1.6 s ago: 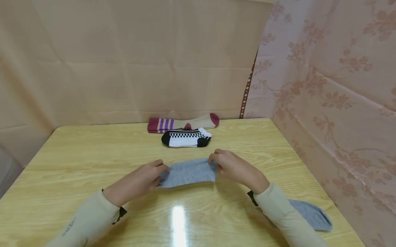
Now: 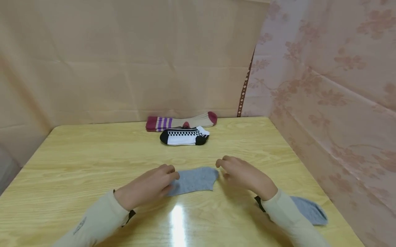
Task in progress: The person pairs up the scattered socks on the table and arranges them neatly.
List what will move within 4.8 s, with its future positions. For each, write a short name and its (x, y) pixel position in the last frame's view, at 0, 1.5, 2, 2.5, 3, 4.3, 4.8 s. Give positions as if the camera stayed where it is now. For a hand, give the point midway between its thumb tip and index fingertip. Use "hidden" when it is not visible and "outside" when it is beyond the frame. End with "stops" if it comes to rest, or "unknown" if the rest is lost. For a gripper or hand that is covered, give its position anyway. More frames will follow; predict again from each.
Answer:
gray ankle sock: (305, 209) (305, 209) (305, 209) (305, 209) (305, 209) (300, 213) (296, 204)
left hand: (176, 183) (205, 187) (225, 186) (248, 190) (265, 196) (266, 201) (258, 197)
right hand: (222, 172) (258, 179) (275, 185) (288, 192) (300, 197) (311, 207) (310, 200)

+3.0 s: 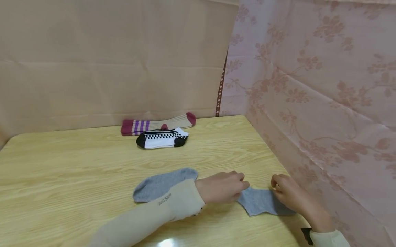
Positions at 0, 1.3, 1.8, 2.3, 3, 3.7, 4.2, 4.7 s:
gray ankle sock: (265, 202) (267, 203) (262, 196) (256, 193) (249, 195) (230, 188) (213, 186) (200, 179)
left hand: (243, 192) (244, 196) (237, 193) (232, 189) (221, 186) (206, 181) (192, 177) (182, 177)
right hand: (275, 190) (284, 198) (284, 191) (281, 188) (272, 182) (255, 174) (244, 171) (235, 168)

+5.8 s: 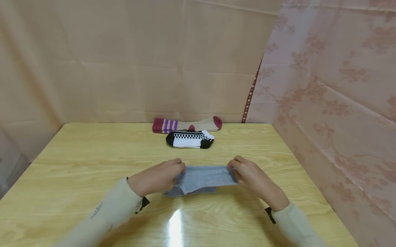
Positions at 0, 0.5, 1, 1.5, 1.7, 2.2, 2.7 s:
gray ankle sock: (192, 191) (192, 191) (190, 184) (188, 177) (188, 177) (188, 171) hidden
gray ankle sock: (207, 177) (192, 181) (190, 183) (192, 182) (193, 182) (192, 176) hidden
left hand: (180, 176) (169, 179) (172, 180) (181, 198) (181, 198) (181, 190) unknown
right hand: (231, 171) (216, 174) (210, 179) (205, 192) (205, 192) (203, 184) unknown

